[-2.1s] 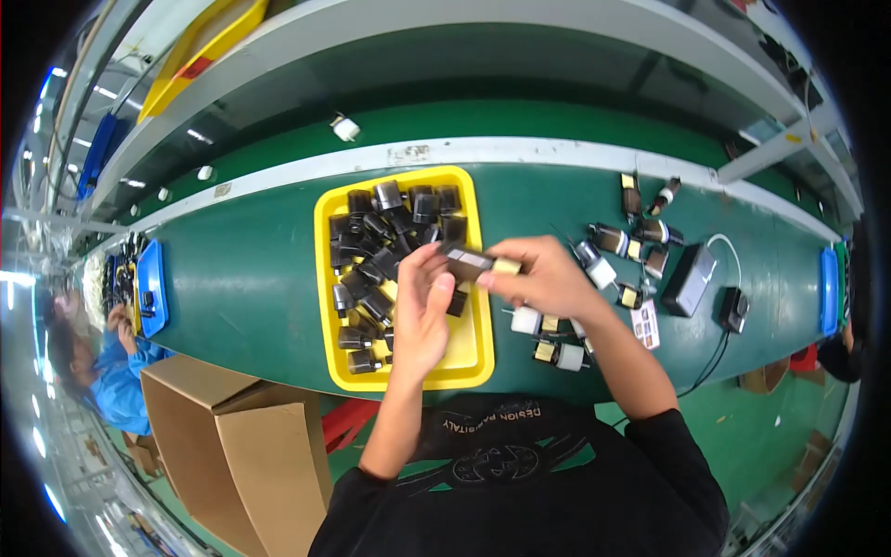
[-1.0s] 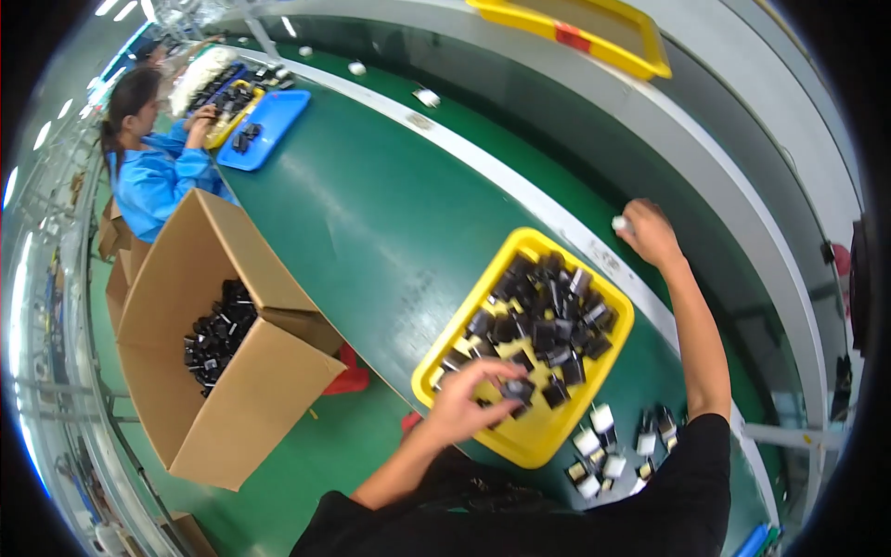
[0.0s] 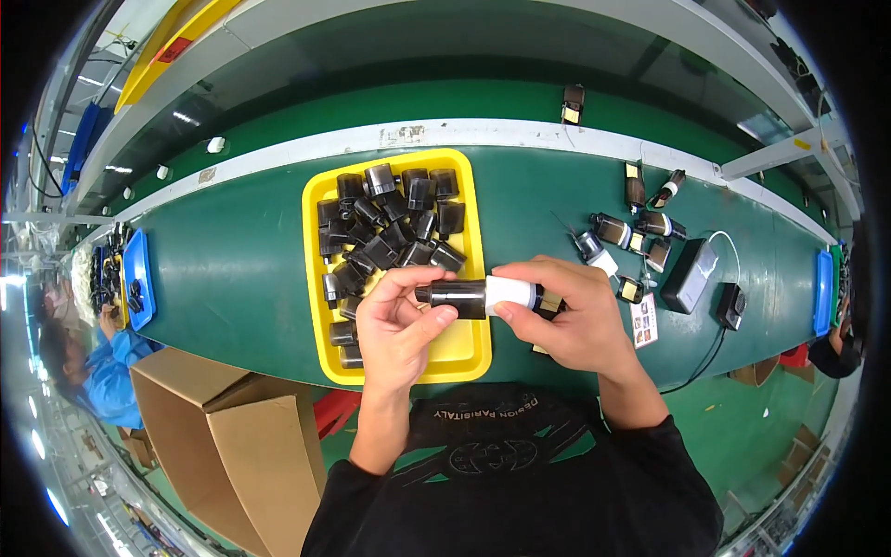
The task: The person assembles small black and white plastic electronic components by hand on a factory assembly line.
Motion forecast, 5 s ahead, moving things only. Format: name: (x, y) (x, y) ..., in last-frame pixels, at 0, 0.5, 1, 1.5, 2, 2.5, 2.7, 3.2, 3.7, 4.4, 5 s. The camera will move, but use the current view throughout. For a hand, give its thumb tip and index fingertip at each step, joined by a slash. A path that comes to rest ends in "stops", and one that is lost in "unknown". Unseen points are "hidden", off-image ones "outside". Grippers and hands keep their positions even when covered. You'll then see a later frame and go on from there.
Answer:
black plastic shell: (454, 298) (486, 313) (516, 342) (524, 368) (461, 321) (452, 323) (463, 336) (458, 273) (517, 117) (533, 113) (547, 110)
white core with battery: (518, 295) (531, 322) hidden hidden hidden (492, 338) (503, 356) (483, 298) (538, 119) (555, 116) (568, 114)
black plastic shell: hidden hidden hidden hidden hidden hidden hidden hidden hidden (381, 323) (326, 301)
white core with battery: (216, 145) (216, 145) (216, 145) (216, 145) (216, 145) (216, 145) (216, 145) (216, 145) (216, 145) (321, 97) (509, 171)
left hand: (451, 315)/(433, 268) (480, 336)/(457, 283) (527, 369)/(512, 329) (534, 395)/(525, 349) (488, 338)/(453, 282) (437, 291)/(462, 298) (444, 302)/(471, 308) (434, 252)/(452, 253) (416, 316)/(415, 285) (401, 326)/(371, 296) (323, 321)/(301, 277)
right hand: (505, 308)/(502, 272) (503, 340)/(515, 294) (500, 325)/(488, 299) (501, 354)/(494, 316) (490, 355)/(477, 302) (465, 360)/(449, 330) (478, 366)/(453, 326) (460, 292)/(434, 263) (508, 116)/(520, 117) (347, 91)/(324, 106) (533, 117)/(514, 146)

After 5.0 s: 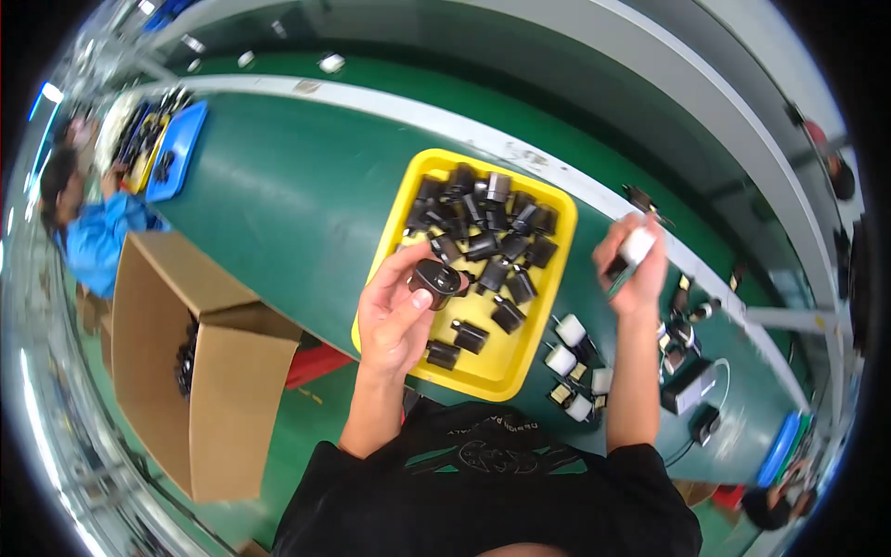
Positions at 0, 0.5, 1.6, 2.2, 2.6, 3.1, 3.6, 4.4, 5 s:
black plastic shell: (436, 281) (469, 277) (506, 324) (543, 379) (569, 403) (571, 410) (567, 407) (513, 350) (505, 364)
white core with battery: (633, 252) (593, 368) (638, 376) (653, 394) hidden hidden hidden (639, 418) (634, 423)
left hand: (423, 298)/(419, 246) (474, 272)/(507, 257) (540, 347)/(543, 304) (581, 409)/(598, 367) (585, 423)/(619, 395) (583, 426)/(621, 403) (579, 430)/(619, 406) (586, 369)/(579, 356) (572, 355)/(565, 359)
right hand: (649, 212)/(628, 228) (580, 351)/(565, 319) (576, 372)/(604, 345) (574, 397)/(615, 355) (584, 384)/(602, 363) (583, 392)/(597, 365) (586, 386)/(597, 369) (566, 393)/(556, 374) (550, 393)/(550, 343)

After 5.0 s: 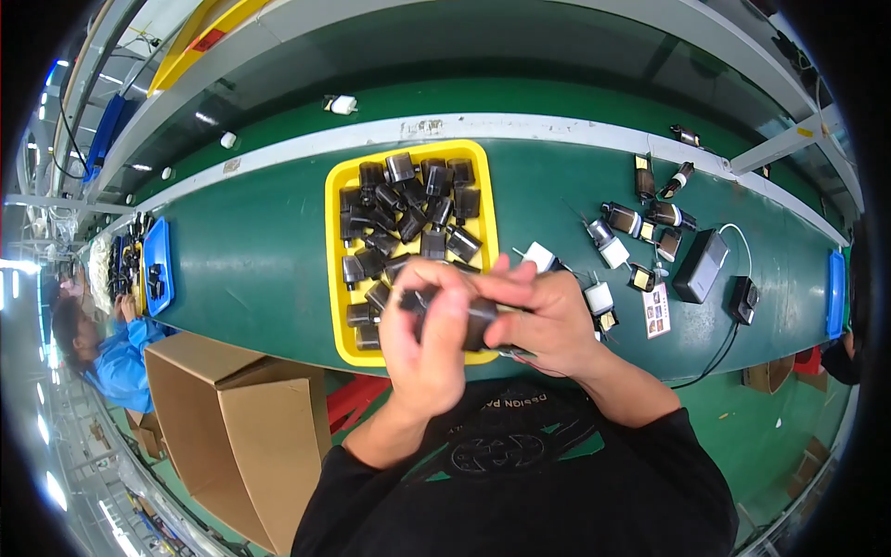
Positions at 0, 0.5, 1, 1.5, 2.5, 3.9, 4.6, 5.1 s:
black plastic shell: (466, 319) (470, 217) (586, 114) stops
white core with battery: (507, 317) (506, 214) (564, 111) stops
black plastic shell: hidden hidden hidden (366, 332) (457, 262) (485, 272) (535, 304) (546, 317)
white core with battery: (341, 104) (341, 104) (341, 104) (365, 94) (546, 267) (527, 260) hidden hidden
left hand: (445, 275)/(459, 284) (427, 278)/(422, 260) (447, 341)/(436, 322) (368, 343)/(365, 307) (480, 294)/(470, 231) (486, 301)/(461, 237) (533, 334)/(518, 287) (536, 345)/(531, 299)
right hand: (473, 326)/(452, 276) (488, 217)/(502, 237) (543, 61)/(570, 61) (407, 97)/(397, 99) (541, 297)/(542, 262) (514, 298)/(527, 262) (508, 306)/(506, 260) (515, 327)/(510, 280)

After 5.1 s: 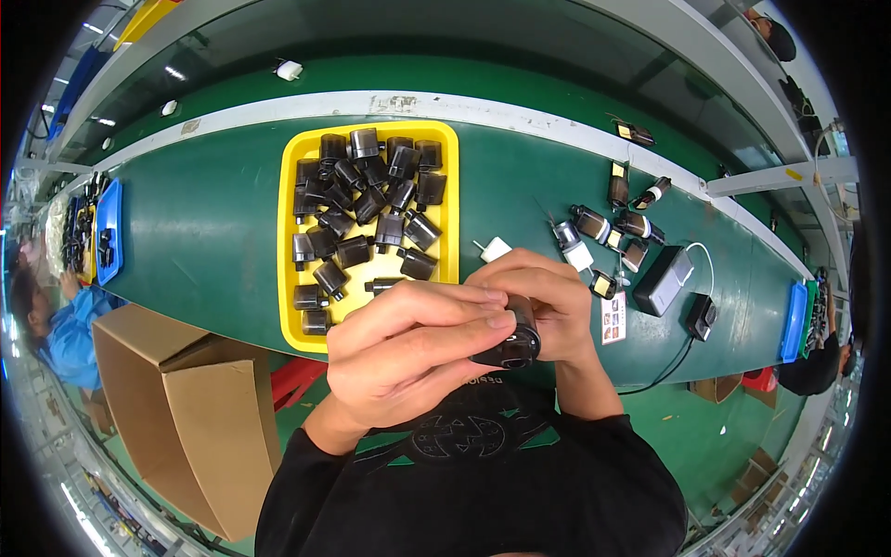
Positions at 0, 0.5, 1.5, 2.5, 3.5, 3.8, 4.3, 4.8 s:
black plastic shell: (514, 337) (513, 338) (505, 348) (421, 300) (408, 310) (429, 262) (548, 104) (615, 120)
white core with battery: hidden hidden hidden (471, 315) (451, 340) (462, 267) (561, 120) (633, 130)
black plastic shell: hidden hidden hidden hidden hidden hidden (420, 268) (401, 282)
left hand: (499, 363)/(501, 319) (496, 362)/(489, 326) (490, 375)/(490, 332) (415, 282)/(411, 245) (412, 274)/(422, 274) (399, 238)/(414, 205) (406, 297)/(418, 263) (409, 296)/(409, 257)
right hand: (476, 337)/(474, 287) (479, 320)/(477, 285) (474, 331)/(473, 297) (448, 320)/(449, 317) (416, 334)/(404, 316) (423, 284)/(411, 260) (532, 123)/(546, 114) (448, 53)/(464, 55)

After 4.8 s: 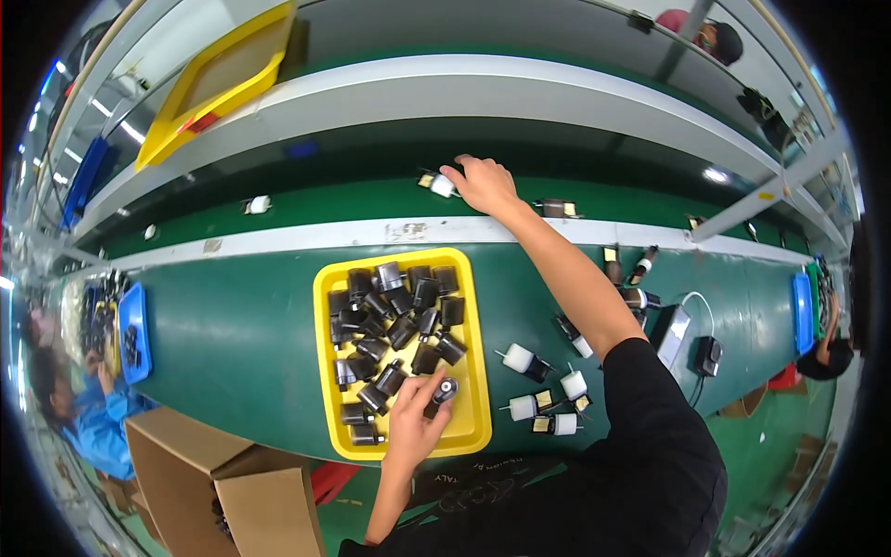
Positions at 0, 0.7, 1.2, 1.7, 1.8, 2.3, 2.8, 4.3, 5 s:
black plastic shell: (441, 395) (393, 392) (452, 360) (458, 387) (355, 349) (194, 337) (191, 349) stops
white core with battery: (439, 184) (495, 217) (532, 366) (499, 398) (520, 395) (541, 376) (519, 373) (503, 386) (525, 413)
black plastic shell: hidden hidden hidden hidden hidden (392, 375) (392, 375) (449, 378) (490, 415)
left hand: (446, 402)/(443, 370) (401, 398)/(381, 359) (423, 357)/(432, 334) (419, 378)/(416, 356) (334, 352)/(325, 334) (192, 335)/(187, 343) (258, 324)/(249, 314) (450, 390)/(438, 354) (490, 434)/(467, 395)
right hand: (448, 171)/(461, 167) (490, 232)/(487, 183) (514, 385)/(523, 347) (485, 422)/(495, 382) (498, 410)/(506, 380) (524, 380)/(528, 364) (503, 382)/(509, 353) (491, 397)/(498, 367) (494, 451)/(509, 363)

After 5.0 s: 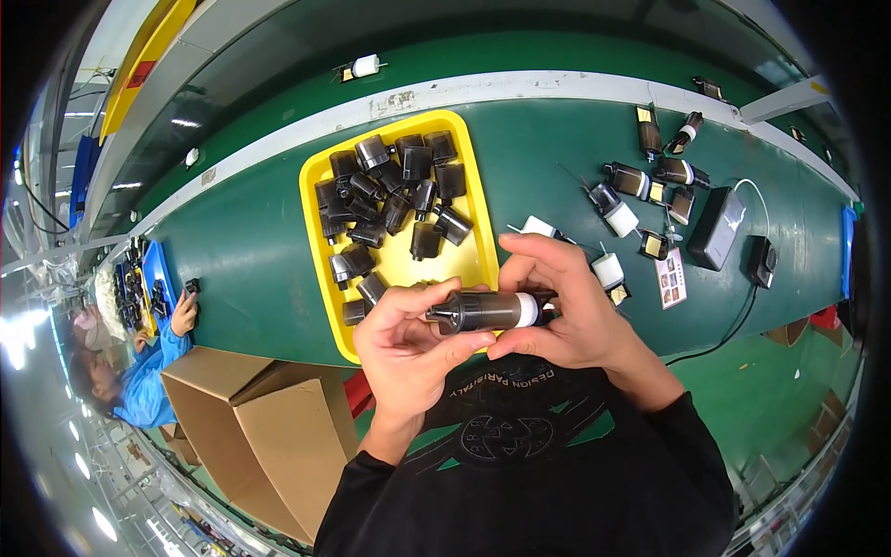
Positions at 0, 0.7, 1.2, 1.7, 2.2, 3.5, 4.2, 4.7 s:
white core with battery: (530, 309) hidden hidden (515, 319) (506, 340) (521, 254) (603, 110) (630, 54)
black plastic shell: (480, 312) (534, 341) (499, 317) (469, 317) (462, 317) (482, 251) (577, 102) (610, 47)
black plastic shell: (436, 296) (436, 296) hidden hidden hidden hidden (441, 290) (419, 269)
white core with battery: (361, 67) (361, 67) (361, 67) (361, 67) (361, 67) (361, 67) (361, 67) (585, 23)
left hand: (482, 338)/(447, 286) (506, 363)/(516, 322) (503, 346)/(476, 286) (445, 301)/(454, 292) (460, 285)/(462, 292) (443, 254)/(431, 216) (454, 302)/(447, 273) (418, 270)/(418, 247)
right hand: (490, 359)/(500, 240) (521, 333)/(507, 294) (514, 348)/(499, 288) (486, 348)/(482, 337) (480, 350)/(466, 339) (510, 259)/(512, 241) (584, 38)/(590, 44) (512, 38)/(523, 34)

